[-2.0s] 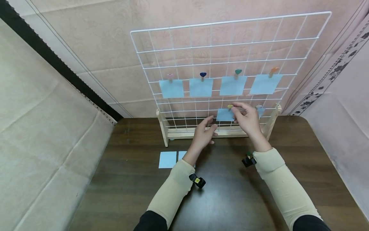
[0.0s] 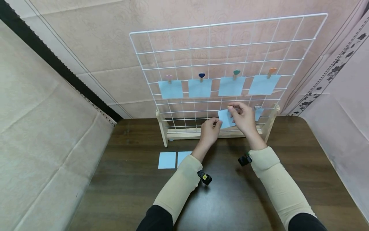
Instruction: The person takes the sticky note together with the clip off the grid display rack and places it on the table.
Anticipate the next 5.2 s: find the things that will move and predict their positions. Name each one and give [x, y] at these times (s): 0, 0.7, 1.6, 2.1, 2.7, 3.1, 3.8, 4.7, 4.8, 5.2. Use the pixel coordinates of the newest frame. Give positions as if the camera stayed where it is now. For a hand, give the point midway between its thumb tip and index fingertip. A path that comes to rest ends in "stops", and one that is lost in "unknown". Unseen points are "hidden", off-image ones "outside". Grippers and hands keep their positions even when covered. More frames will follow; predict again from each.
light blue sticky note: [227, 119] [225, 123] [221, 126] [218, 128] [215, 133] [212, 134] [210, 139] [208, 150] [207, 151] [207, 155]
yellow heart clip: [229, 108] [231, 108] [235, 112] [236, 116] [244, 123] [246, 128] [248, 135] [254, 143] [254, 144] [256, 150]
left hand: [220, 121] [217, 124] [211, 128] [209, 130] [206, 135] [203, 136] [202, 141] [199, 150] [199, 151] [199, 154]
right hand: [227, 105] [230, 105] [233, 108] [235, 113] [243, 120] [245, 125] [247, 131] [253, 139] [254, 140] [255, 145]

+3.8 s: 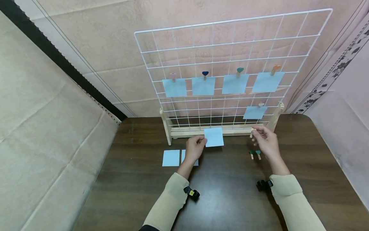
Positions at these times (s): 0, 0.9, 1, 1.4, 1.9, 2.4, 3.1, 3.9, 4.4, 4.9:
light blue sticky note: [214, 137] [215, 150] [214, 151] [212, 156] [211, 159] stops
yellow heart clip: [252, 133] [258, 141] [258, 142] [260, 147] [261, 150] [262, 152] [265, 153] stops
left hand: [206, 139] [203, 148] [202, 149] [202, 152] [202, 153] [202, 155] [203, 158] stops
right hand: [251, 129] [257, 137] [258, 138] [259, 143] [260, 147] [261, 148] [263, 150] [264, 152] [263, 151] [262, 149]

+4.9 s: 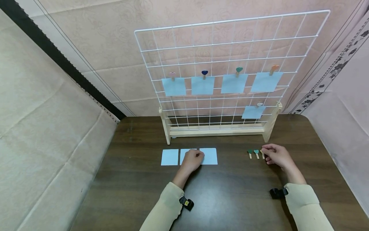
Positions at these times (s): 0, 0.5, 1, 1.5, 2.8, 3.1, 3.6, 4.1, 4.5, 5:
light blue sticky note: [209, 156] [202, 149] stops
left hand: [201, 157] [206, 151] [211, 148] [218, 142] [240, 126] [242, 118] [244, 116] stops
right hand: [261, 148] [260, 146] [261, 138] [262, 127] [260, 102] stops

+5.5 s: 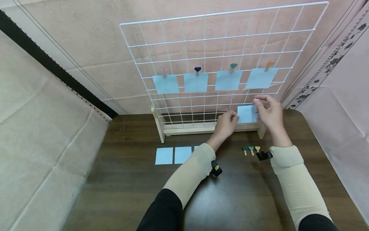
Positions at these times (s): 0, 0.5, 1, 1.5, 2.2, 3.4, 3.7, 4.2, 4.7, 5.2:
light blue sticky note: [247, 114] [245, 116] [244, 122] [235, 129] [228, 137] [225, 151] [224, 153] stops
white heart clip: [255, 101] [258, 102] [263, 107] [262, 119] [262, 134] [263, 144] [264, 147] [264, 149] stops
left hand: [237, 115] [235, 118] [234, 124] [225, 133] [218, 137] [216, 149] [215, 147] [217, 150] [217, 155] [218, 154]
right hand: [254, 99] [257, 99] [261, 104] [260, 115] [261, 130] [261, 141] [262, 142] [262, 146] stops

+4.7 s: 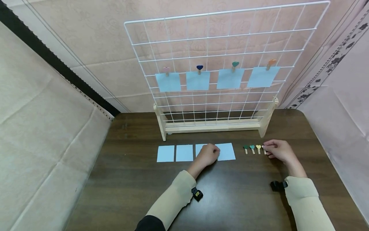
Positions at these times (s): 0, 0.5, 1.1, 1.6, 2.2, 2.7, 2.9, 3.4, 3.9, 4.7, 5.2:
light blue sticky note: [225, 151] [226, 152] [220, 157] stops
left hand: [218, 153] [219, 152] [211, 145] [197, 138] [185, 136] [177, 134] [175, 133] [170, 128] [168, 121] [166, 110] [162, 100]
right hand: [263, 146] [262, 145] [253, 136] [231, 129] [212, 127] [200, 124] [197, 123] [190, 120] [185, 112] [179, 100] [176, 89]

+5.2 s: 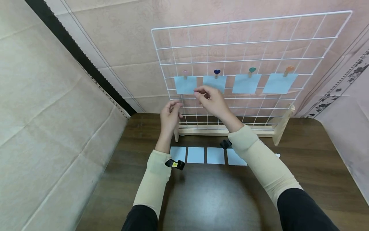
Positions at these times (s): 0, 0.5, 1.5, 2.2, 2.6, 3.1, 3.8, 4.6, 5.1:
light blue sticky note: [186, 85] [186, 85] [186, 85] [184, 87] [183, 87] [182, 89] [181, 93] [183, 106] [184, 116]
pink heart clip: [185, 74] [185, 74] [185, 74] [185, 75] [185, 74] [187, 72] [190, 75] [192, 91] [195, 102]
left hand: [178, 102] [175, 96] [175, 89] [176, 89] [175, 90] [172, 93] [170, 98] [173, 110] [175, 119]
right hand: [193, 92] [189, 81] [183, 70] [183, 73] [182, 72] [185, 69] [189, 73] [190, 88] [192, 99]

